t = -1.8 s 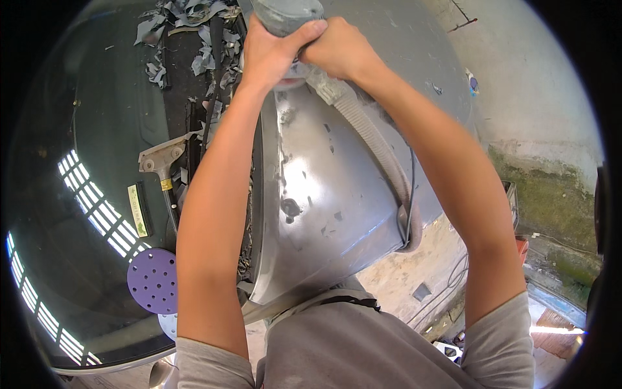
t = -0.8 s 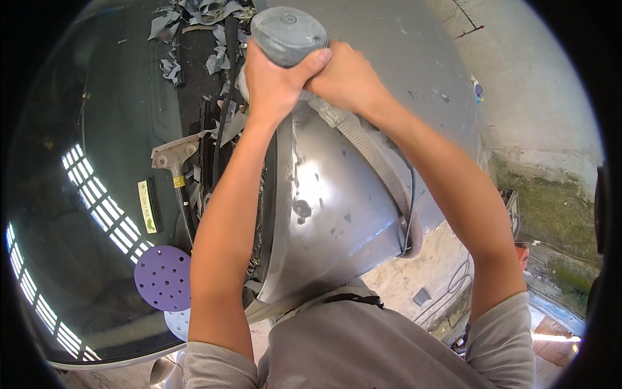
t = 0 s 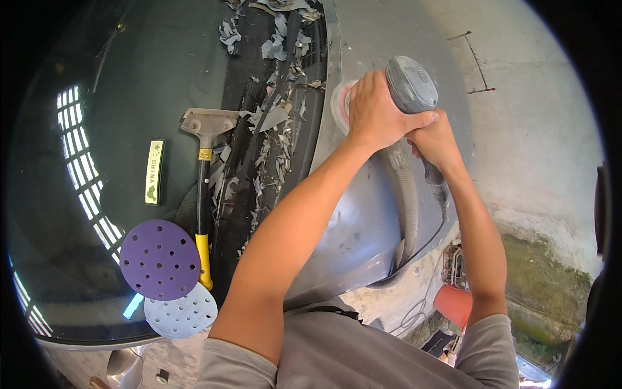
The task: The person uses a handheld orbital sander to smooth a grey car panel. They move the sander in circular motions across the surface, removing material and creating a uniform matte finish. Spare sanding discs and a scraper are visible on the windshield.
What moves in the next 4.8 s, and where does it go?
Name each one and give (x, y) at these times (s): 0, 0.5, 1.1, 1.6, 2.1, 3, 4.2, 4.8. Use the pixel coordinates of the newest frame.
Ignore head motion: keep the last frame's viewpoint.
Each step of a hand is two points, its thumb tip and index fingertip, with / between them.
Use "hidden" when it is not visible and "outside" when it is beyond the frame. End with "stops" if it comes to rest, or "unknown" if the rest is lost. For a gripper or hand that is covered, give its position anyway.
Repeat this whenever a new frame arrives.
grey orbital sander: (403, 94) (410, 104) (404, 93) (369, 25) outside (370, 3) (371, 56) (363, 147)
left hand: (436, 123)/(391, 78) (440, 133)/(396, 92) (434, 124)/(389, 81) (402, 39)/(362, 20) outside (404, 9)/outside (417, 71)/(351, 47) (408, 169)/(335, 126)
right hand: (405, 129)/(404, 129) (410, 142)/(410, 137) (402, 127)/(405, 124) (382, 56)/(386, 62) (368, 11)/(375, 15) (384, 29)/(390, 32) (395, 86)/(393, 62) (397, 169)/(390, 132)

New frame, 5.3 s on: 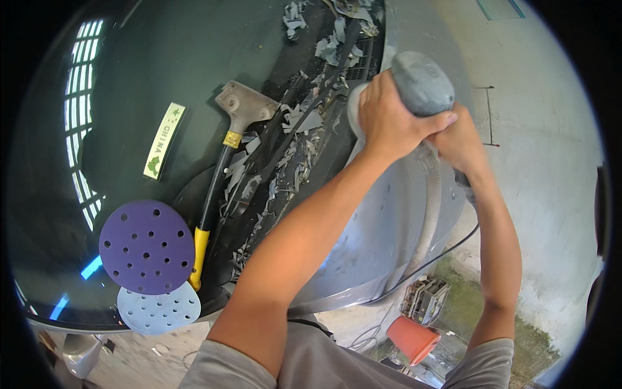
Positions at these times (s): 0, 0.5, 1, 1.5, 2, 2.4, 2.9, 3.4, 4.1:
grey orbital sander: (415, 91) (396, 199) (431, 88) (401, 98) (421, 56) (409, 69) (366, 131) (413, 80) (363, 173)
left hand: (455, 123)/(400, 76) (431, 234)/(382, 165) (464, 120)/(421, 74) (438, 130)/(400, 76) (440, 67)/(427, 50) (434, 90)/(408, 47) (400, 167)/(363, 103) (439, 105)/(413, 61) (400, 215)/(373, 154)
right hand: (419, 128)/(425, 113) (414, 226)/(411, 192) (427, 125)/(433, 118) (420, 142)/(420, 141) (428, 82)/(427, 85) (421, 107)/(420, 104) (387, 181)/(395, 161) (419, 125)/(418, 121) (376, 224)/(387, 193)

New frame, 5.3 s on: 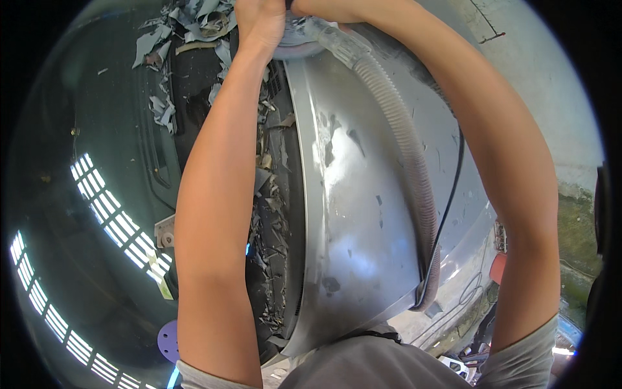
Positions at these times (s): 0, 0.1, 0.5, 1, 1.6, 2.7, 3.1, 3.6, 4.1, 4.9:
grey orbital sander: (294, 31) (299, 28) (289, 19) (274, 39) (305, 200) (313, 233) (311, 341) (389, 321) (414, 316) (401, 327)
left hand: outside outside outside (311, 38)/(271, 18) (350, 240)/(297, 173) (354, 273)/(305, 202) (347, 363)/(293, 319) (405, 343)/(373, 308) (425, 338)/(404, 298) (418, 346)/(394, 312)
right hand: (303, 4)/(317, 2) (303, 1)/outside outside (328, 72)/(338, 46) (349, 249)/(366, 202) (351, 271)/(370, 224) (347, 357)/(350, 331) (392, 343)/(404, 315) (407, 338)/(423, 311) (398, 347)/(401, 325)

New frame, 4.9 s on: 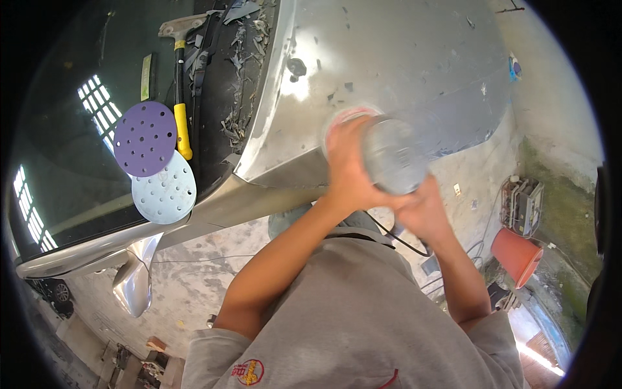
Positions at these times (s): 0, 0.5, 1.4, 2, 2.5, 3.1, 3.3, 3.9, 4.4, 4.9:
grey orbital sander: (387, 156) (418, 137) (455, 100) (445, 123) (427, 129) (357, 147) (325, 169) (346, 177) (355, 178) (336, 147)
left hand: (412, 198)/(374, 120) (427, 175)/(410, 107) (468, 140)/(441, 79) (462, 163)/(433, 100) (455, 163)/(426, 105) (395, 184)/(336, 130) (369, 199)/(302, 146) (380, 212)/(297, 157) (382, 213)/(312, 157) (367, 187)/(309, 129)
right hand: (384, 194)/(387, 155) (412, 177)/(411, 145) (439, 136)/(440, 126) (441, 156)/(440, 146) (432, 160)/(433, 138) (378, 180)/(373, 148) (355, 195)/(345, 157) (361, 213)/(352, 170) (365, 212)/(357, 176) (353, 184)/(353, 158)

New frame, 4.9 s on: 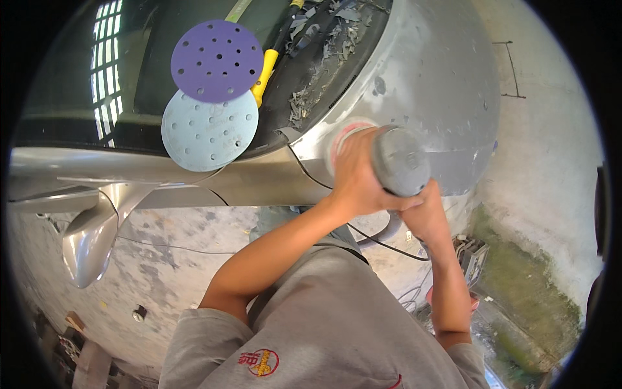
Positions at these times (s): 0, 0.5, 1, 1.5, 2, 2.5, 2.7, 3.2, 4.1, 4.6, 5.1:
grey orbital sander: (393, 160) (366, 177) (368, 180) (387, 173) (366, 183) (369, 179) (359, 193) (410, 130) (424, 96) (417, 109) (360, 190)
left hand: (410, 199)/(387, 137) (407, 209)/(381, 142) (400, 211)/(372, 147) (415, 204)/(385, 136) (404, 211)/(366, 143) (391, 220)/(353, 155) (392, 222)/(356, 145) (433, 168)/(406, 100) (442, 133)/(410, 75) (442, 146)/(404, 86) (396, 216)/(362, 150)
right hand: (391, 195)/(394, 174) (384, 206)/(387, 182) (382, 209)/(385, 183) (395, 199)/(395, 178) (384, 211)/(391, 182) (385, 220)/(392, 185) (376, 227)/(385, 188) (412, 162)/(417, 134) (421, 151)/(433, 132) (415, 162)/(425, 142) (387, 223)/(387, 189)

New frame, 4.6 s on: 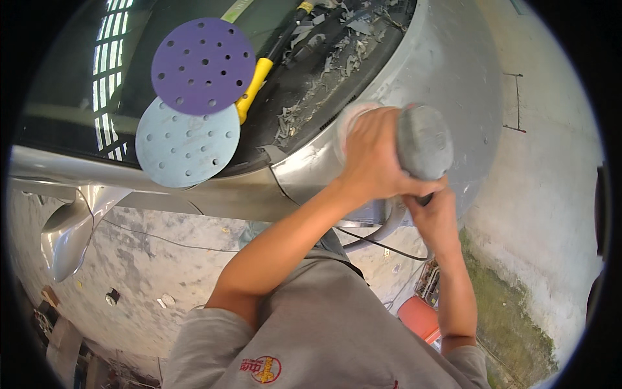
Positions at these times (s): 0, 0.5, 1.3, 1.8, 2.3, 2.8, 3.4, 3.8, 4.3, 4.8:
grey orbital sander: (415, 143) (340, 219) (403, 205) (329, 218) (424, 207) (396, 193) (396, 188) (428, 193) (429, 190) (427, 171)
left hand: (434, 188)/(406, 117) (373, 253)/(347, 184) (405, 246)/(406, 178) (361, 251)/(337, 180) (427, 240)/(431, 183) (410, 226)/(400, 167) (422, 223)/(410, 168) (435, 220)/(439, 164) (438, 220)/(435, 162) (441, 211)/(427, 153)
right hand: (403, 196)/(416, 177) (364, 254)/(369, 220) (385, 236)/(398, 213) (346, 261)/(357, 225) (415, 236)/(424, 214) (388, 235)/(402, 204) (401, 229)/(420, 198) (417, 224)/(439, 193) (418, 226)/(436, 198) (423, 215)/(440, 182)

